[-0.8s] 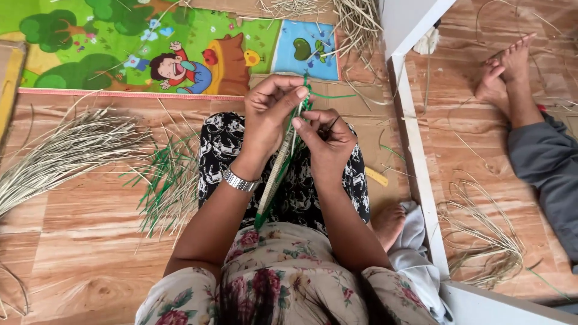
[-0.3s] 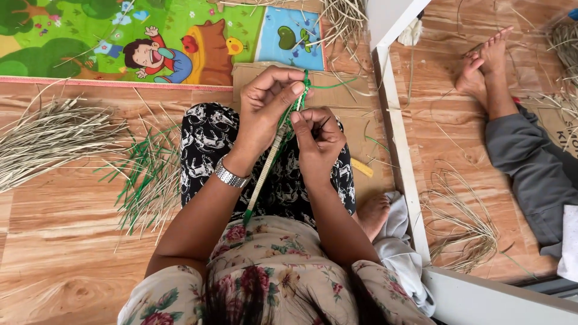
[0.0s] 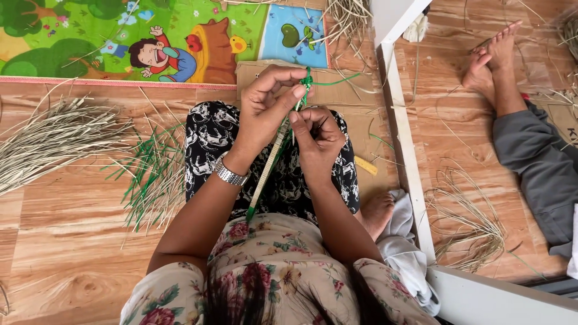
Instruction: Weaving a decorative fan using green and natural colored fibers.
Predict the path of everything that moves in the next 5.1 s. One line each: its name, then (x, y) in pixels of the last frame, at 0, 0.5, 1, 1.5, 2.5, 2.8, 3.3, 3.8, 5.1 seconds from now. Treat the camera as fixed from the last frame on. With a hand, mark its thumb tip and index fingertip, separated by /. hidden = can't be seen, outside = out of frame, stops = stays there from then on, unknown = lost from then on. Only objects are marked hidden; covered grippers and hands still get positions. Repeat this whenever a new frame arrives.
green and natural woven fan: (276, 150) (280, 147) (275, 148) (277, 149) (295, 149) (293, 147) (297, 151) (301, 153) (303, 151)
left hand: (303, 87)/(306, 73) (300, 84)/(301, 73) (290, 82)/(291, 74) (294, 81)/(294, 72) (290, 100)/(299, 67) (295, 106)/(303, 65) (314, 115)/(326, 79) (328, 111)/(337, 88) (326, 96)/(330, 95)
right hand: (292, 114)/(296, 119) (316, 92)/(324, 78) (332, 93)/(334, 97) (316, 145)/(327, 128) outside/(232, 323) (243, 324)/(224, 321) (353, 132)/(343, 123) (322, 133)/(323, 134) (330, 123)/(334, 108)

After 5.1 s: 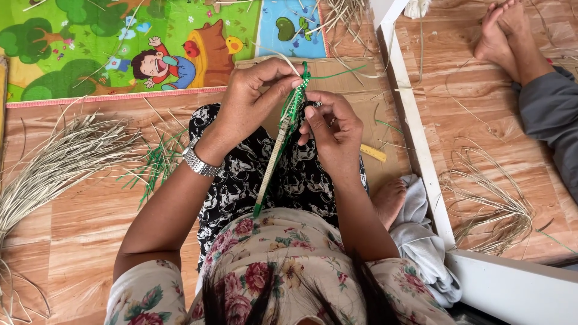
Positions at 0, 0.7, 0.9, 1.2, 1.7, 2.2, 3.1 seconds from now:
green and natural woven fan: (279, 144) (288, 141) (289, 139) (298, 137) (306, 137) (280, 129) (269, 132)
left hand: (297, 83)/(301, 81) (313, 76)/(314, 76) (312, 76)/(315, 72) (316, 71)/(315, 70) (317, 66)/(317, 59) (297, 59)/(297, 61) (284, 69)/(287, 63)
right hand: (307, 112)/(309, 95) (324, 104)/(318, 91) (325, 103)/(320, 90) (330, 97)/(324, 81) (334, 101)/(328, 83) (308, 94)/(302, 75) (296, 94)/(292, 80)

